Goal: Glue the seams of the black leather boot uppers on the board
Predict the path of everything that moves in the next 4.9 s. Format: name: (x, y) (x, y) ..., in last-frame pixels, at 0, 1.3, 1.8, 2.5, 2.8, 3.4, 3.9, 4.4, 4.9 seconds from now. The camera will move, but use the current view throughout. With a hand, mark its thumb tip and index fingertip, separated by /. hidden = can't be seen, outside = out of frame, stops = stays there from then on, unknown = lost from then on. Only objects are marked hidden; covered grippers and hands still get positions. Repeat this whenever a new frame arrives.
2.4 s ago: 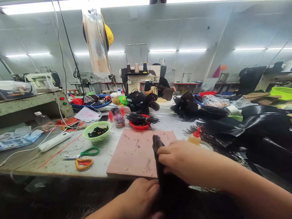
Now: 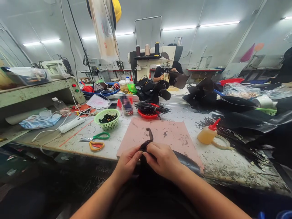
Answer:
black leather boot upper: (148, 170) (150, 169) (149, 170) (152, 170) (148, 170) (148, 168) (147, 169) (150, 164) (149, 162)
left hand: (143, 151)/(150, 145) (141, 148)/(145, 151) (142, 147)/(143, 150) (142, 145)/(143, 145) (147, 156)/(149, 149) (143, 154)/(148, 153) (145, 156)/(147, 154) (149, 153)/(152, 150) (151, 151)/(149, 152)
right hand: (146, 152)/(150, 160) (149, 148)/(151, 153) (149, 149)/(153, 151) (153, 148)/(155, 151) (151, 154)/(151, 155) (152, 150)/(154, 152) (151, 152)/(152, 152) (156, 146)/(158, 148) (156, 145)/(158, 147)

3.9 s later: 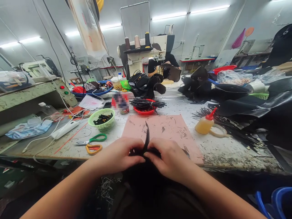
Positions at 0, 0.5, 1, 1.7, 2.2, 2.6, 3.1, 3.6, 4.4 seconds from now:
black leather boot upper: (146, 170) (148, 166) (147, 164) (149, 164) (152, 164) (152, 163) (150, 164) (147, 175) (154, 159)
left hand: (142, 157)/(145, 155) (147, 154)/(149, 150) (148, 151)/(147, 152) (150, 151)/(151, 149) (151, 148)/(157, 146) (152, 149)/(158, 146) (149, 152)/(155, 152) (148, 172)/(156, 167) (142, 158)/(141, 160)
right hand: (148, 151)/(149, 152) (153, 145)/(156, 147) (153, 144)/(156, 146) (156, 142)/(158, 145) (156, 140)/(159, 144) (155, 140)/(159, 144) (154, 147)/(153, 137) (153, 167)/(152, 166) (162, 154)/(162, 149)

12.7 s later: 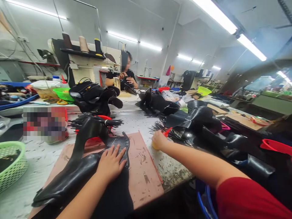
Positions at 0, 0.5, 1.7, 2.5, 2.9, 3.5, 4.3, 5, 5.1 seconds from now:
yellow glue bottle with red nozzle: (158, 142) (190, 144) (162, 138) (149, 135) (149, 135) (150, 136) (148, 139) (152, 147) (152, 149)
left hand: (125, 160)/(125, 148) (125, 159)/(125, 148) (125, 161)/(125, 150) (127, 162)/(127, 150) (128, 162)/(127, 150) (128, 161)/(127, 150) (128, 160)/(127, 149) (125, 185)/(126, 151) (125, 188)/(126, 152)
right hand: (148, 141)/(148, 139) (201, 144)/(186, 134) (163, 138)/(161, 137) (146, 135)/(149, 134) (146, 136)/(149, 135) (147, 137)/(150, 135) (145, 140)/(149, 138) (148, 149)/(151, 146) (148, 151)/(152, 147)

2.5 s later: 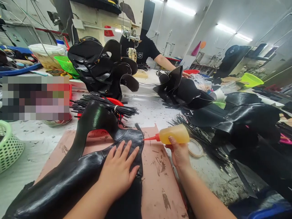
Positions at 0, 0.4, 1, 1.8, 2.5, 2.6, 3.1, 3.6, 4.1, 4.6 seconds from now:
yellow glue bottle with red nozzle: (174, 135) (172, 136) (173, 137) (172, 142) (177, 156) (178, 159) (180, 170) (183, 186) (190, 207) outside
left hand: (138, 165)/(138, 148) (139, 165)/(139, 148) (139, 165)/(138, 148) (140, 164)/(139, 147) (135, 199)/(137, 150) (134, 203)/(138, 150) (133, 206)/(138, 150) (136, 206)/(139, 150) (138, 204)/(139, 149) (138, 201)/(140, 149)
right hand: (169, 136)/(171, 133) (169, 137)/(171, 134) (170, 138)/(172, 134) (168, 144)/(172, 139) (172, 159)/(174, 151) (173, 162)/(175, 154) (177, 174)/(178, 163) (179, 191)/(180, 177) (186, 214)/(186, 194) outside/(196, 217)

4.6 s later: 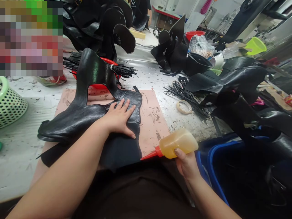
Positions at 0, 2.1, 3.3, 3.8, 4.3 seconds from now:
black leather boot upper: (97, 119) (84, 167) (116, 102) (108, 114) (86, 132)
yellow glue bottle with red nozzle: (177, 144) (208, 143) (211, 139) (201, 135) (200, 130)
left hand: (135, 138)/(135, 106) (64, 177)/(72, 175) (113, 109)/(113, 104) (98, 127)/(106, 113) (120, 139)/(122, 123)
right hand: (174, 148)/(174, 140) (223, 144)/(196, 133) (222, 140)/(202, 132) (209, 135)/(192, 129) (209, 131)/(193, 124)

